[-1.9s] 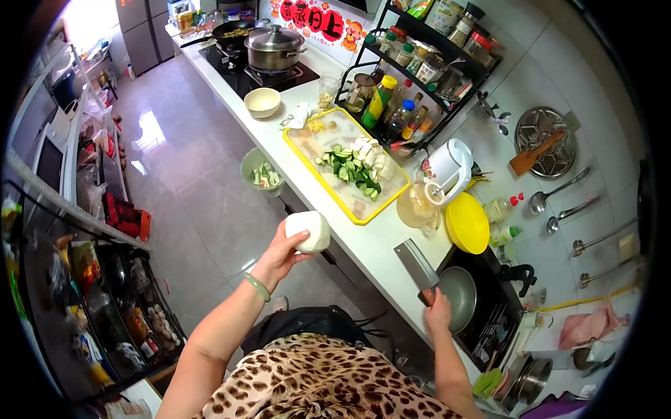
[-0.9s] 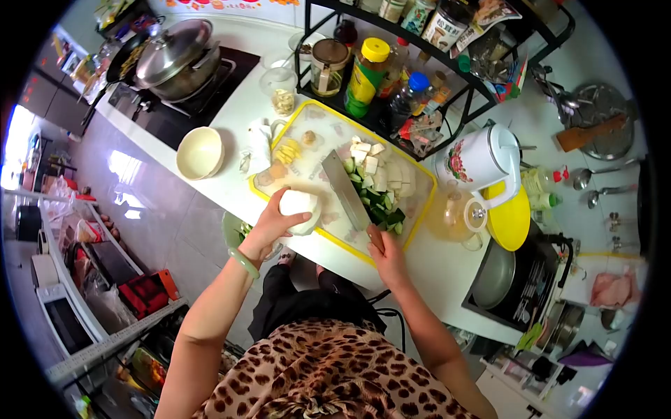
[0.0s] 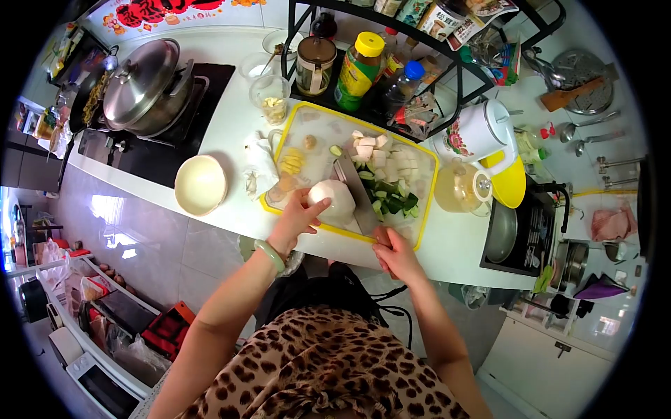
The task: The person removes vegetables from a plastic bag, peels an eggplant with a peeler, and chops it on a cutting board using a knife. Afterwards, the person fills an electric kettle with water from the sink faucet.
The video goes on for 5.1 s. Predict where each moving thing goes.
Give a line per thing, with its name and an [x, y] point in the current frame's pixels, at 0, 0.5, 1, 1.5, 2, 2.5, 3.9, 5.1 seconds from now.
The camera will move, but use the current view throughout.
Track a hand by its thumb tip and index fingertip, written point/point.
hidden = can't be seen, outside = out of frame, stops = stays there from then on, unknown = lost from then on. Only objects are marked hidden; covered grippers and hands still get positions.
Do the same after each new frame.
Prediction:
steel cleaver with wooden handle: [355, 195] [352, 198] [349, 201] [346, 199] [350, 209] [344, 183] [420, 186] [374, 189]
peeled white eggplant chunk: [331, 201] [319, 197] [324, 195] [324, 194] [327, 198] [316, 205] [316, 213] [341, 202]
peeled white eggplant half: hidden hidden hidden hidden hidden [341, 187] [342, 187] [340, 123]
left hand: [329, 200]/[315, 191] [325, 209]/[301, 186] [334, 210]/[309, 183] [334, 205]/[308, 186] [332, 207]/[309, 186] [317, 213]/[303, 192] [334, 192]/[348, 173] [342, 217]/[330, 187]
right hand: [372, 246]/[378, 244] [379, 257]/[387, 254] [384, 253]/[391, 240] [380, 244]/[395, 241] [362, 234]/[368, 223] [374, 225]/[382, 220] [423, 243]/[419, 239] [387, 231]/[394, 236]

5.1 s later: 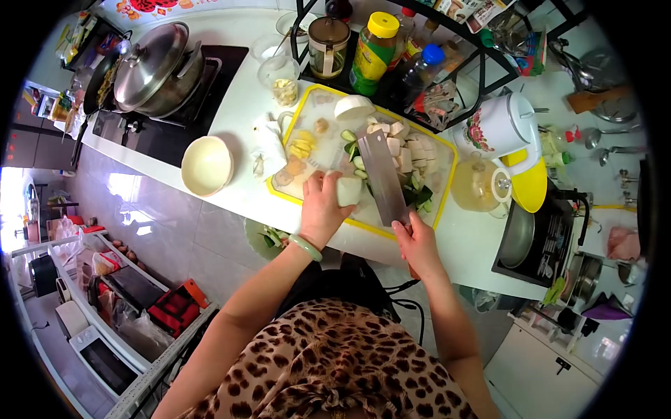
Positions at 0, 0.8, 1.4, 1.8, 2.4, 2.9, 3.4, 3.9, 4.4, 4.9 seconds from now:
steel cleaver with wooden handle: [384, 179] [359, 189] [355, 197] [350, 192] [343, 190] [341, 197] [404, 174] [438, 198] [432, 205] [363, 189]
peeled white eggplant chunk: [347, 190] [333, 190] [325, 192] [324, 192] [321, 193] [328, 190] [347, 173] [357, 167] [361, 177] [320, 185]
left hand: [348, 206]/[337, 174] [338, 195]/[325, 182] [336, 194]/[324, 185] [336, 194]/[322, 187] [336, 195]/[320, 187] [333, 196]/[321, 189] [341, 190]/[323, 167] [347, 172]/[334, 151] [361, 190]/[345, 166] [333, 194]/[304, 182]
right hand: [394, 224]/[402, 231] [388, 236]/[399, 236] [388, 235]/[398, 234] [383, 228]/[394, 228] [371, 224]/[382, 225] [355, 220]/[363, 218] [414, 223]/[414, 227] [435, 241]/[432, 249] [428, 249]/[425, 252] [387, 227]/[399, 232]

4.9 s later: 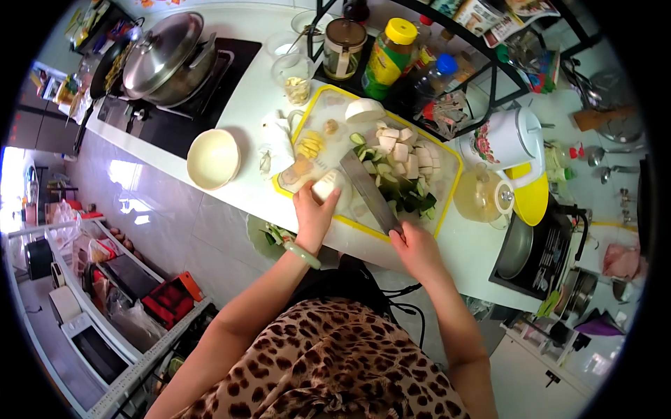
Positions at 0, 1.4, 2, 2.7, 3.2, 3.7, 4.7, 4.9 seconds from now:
steel cleaver with wooden handle: [370, 193] [358, 171] [353, 187] [344, 190] [344, 193] [341, 198] [418, 183] [417, 198]
peeled white eggplant chunk: [327, 186] [331, 190] [334, 193] [333, 187] [325, 197] [329, 185] [339, 194] [340, 196]
left hand: [339, 196]/[310, 182] [333, 213]/[319, 176] [338, 211]/[318, 175] [336, 212]/[320, 179] [330, 213]/[308, 186] [332, 212]/[315, 188] [324, 191]/[358, 173] [324, 188]/[356, 180]
right hand: [392, 232]/[403, 238] [387, 210]/[394, 208] [384, 219]/[395, 221] [367, 218]/[374, 217] [376, 228]/[387, 227] [370, 229]/[380, 225] [423, 235]/[422, 237] [422, 247]/[420, 250]

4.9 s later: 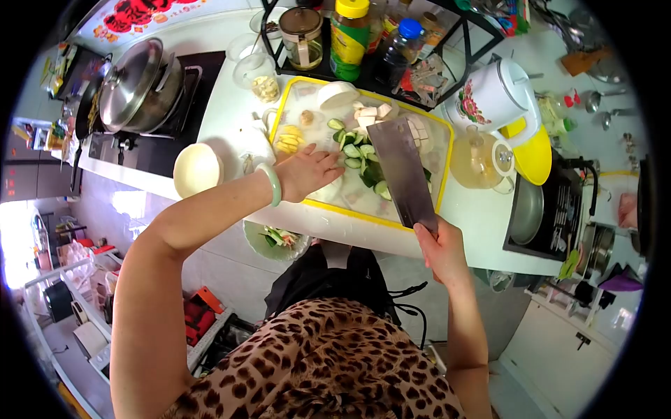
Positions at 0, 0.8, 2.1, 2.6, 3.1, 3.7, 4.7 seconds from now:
steel cleaver with wooden handle: [403, 174] [416, 201] [355, 181] [344, 178] [356, 156] [349, 177] [341, 180]
peeled white eggplant chunk: [326, 186] [316, 183] [337, 181] [340, 179] [344, 173] [341, 181] [337, 184]
left hand: [308, 181]/[340, 167] [314, 175]/[340, 186] [345, 199]/[313, 163] [340, 198]/[314, 165] [349, 192]/[320, 158] [339, 193]/[320, 169] [333, 197]/[316, 176]
right hand: [417, 226]/[416, 229] [422, 250]/[421, 248] [388, 214]/[395, 211] [366, 205]/[373, 201] [386, 196]/[395, 196] [376, 207]/[385, 205] [368, 211]/[377, 209]

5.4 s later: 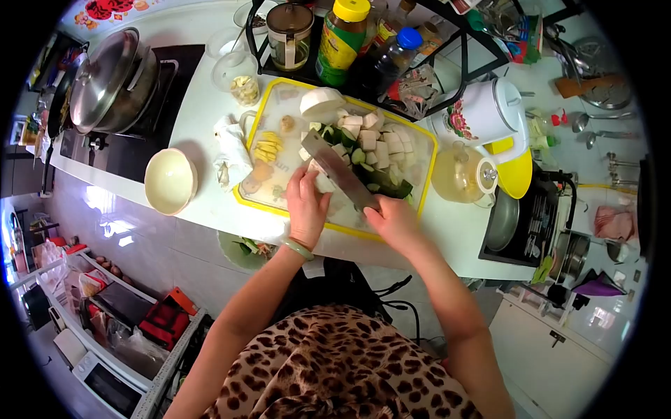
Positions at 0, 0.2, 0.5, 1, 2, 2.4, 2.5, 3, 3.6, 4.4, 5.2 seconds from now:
steel cleaver with wooden handle: [340, 173] [368, 167] [425, 165] [359, 198] [337, 183] [338, 185] [338, 185] [328, 187] [312, 213] [305, 207] [300, 207]
peeled white eggplant half: [322, 104] [322, 104] [322, 104] [307, 97] [299, 197] [299, 192] [298, 194] [299, 196] [296, 202] [297, 202] [288, 198]
left hand: [326, 194]/[314, 172] [328, 191]/[318, 168] [321, 149]/[315, 118] [309, 112]/[314, 83] [297, 221]/[291, 178] [303, 214]/[287, 175] [300, 215]/[288, 174] [311, 217]/[278, 179] [309, 221]/[275, 186] [307, 221]/[270, 186] [289, 207]/[273, 193]
right hand: [367, 209]/[373, 208] [388, 214]/[388, 213] [422, 215]/[422, 220] [389, 247]/[391, 246] [361, 223]/[365, 218] [360, 228]/[368, 227] [359, 230]/[367, 232] [347, 236]/[352, 241] [341, 257]/[349, 253] [334, 250]/[348, 250] [325, 250]/[336, 244]

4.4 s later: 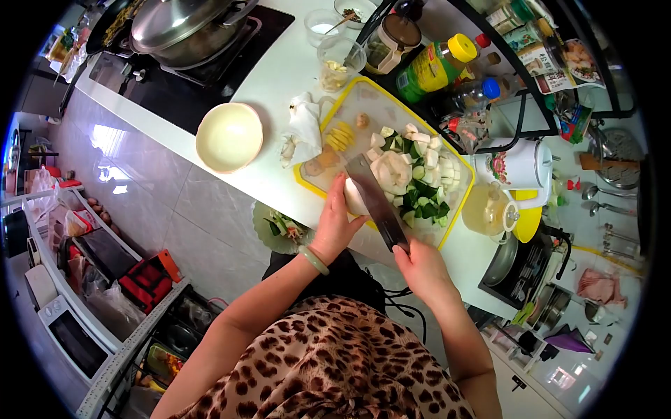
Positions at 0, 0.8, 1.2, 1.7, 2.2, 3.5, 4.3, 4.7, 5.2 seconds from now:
steel cleaver with wooden handle: [376, 203] [368, 202] [363, 197] [359, 192] [360, 193] [390, 205] [405, 199] [404, 200] [409, 180]
peeled white eggplant half: [355, 197] [345, 190] [343, 189] [344, 190] [365, 191] [341, 200] [369, 190] [365, 191] [357, 193]
left hand: [363, 216]/[342, 174] [355, 199]/[337, 181] [351, 197]/[336, 180] [354, 197]/[339, 181] [358, 196]/[346, 177] [329, 212]/[354, 185] [359, 207]/[375, 172] [354, 202]/[376, 178] [341, 186]/[374, 183]
right hand: [396, 248]/[404, 251] [387, 247]/[394, 243] [381, 241]/[391, 243] [377, 233]/[384, 232] [378, 227]/[382, 226] [406, 242]/[409, 248] [411, 243]/[412, 247] [411, 241]/[413, 245] [420, 224]/[418, 218]

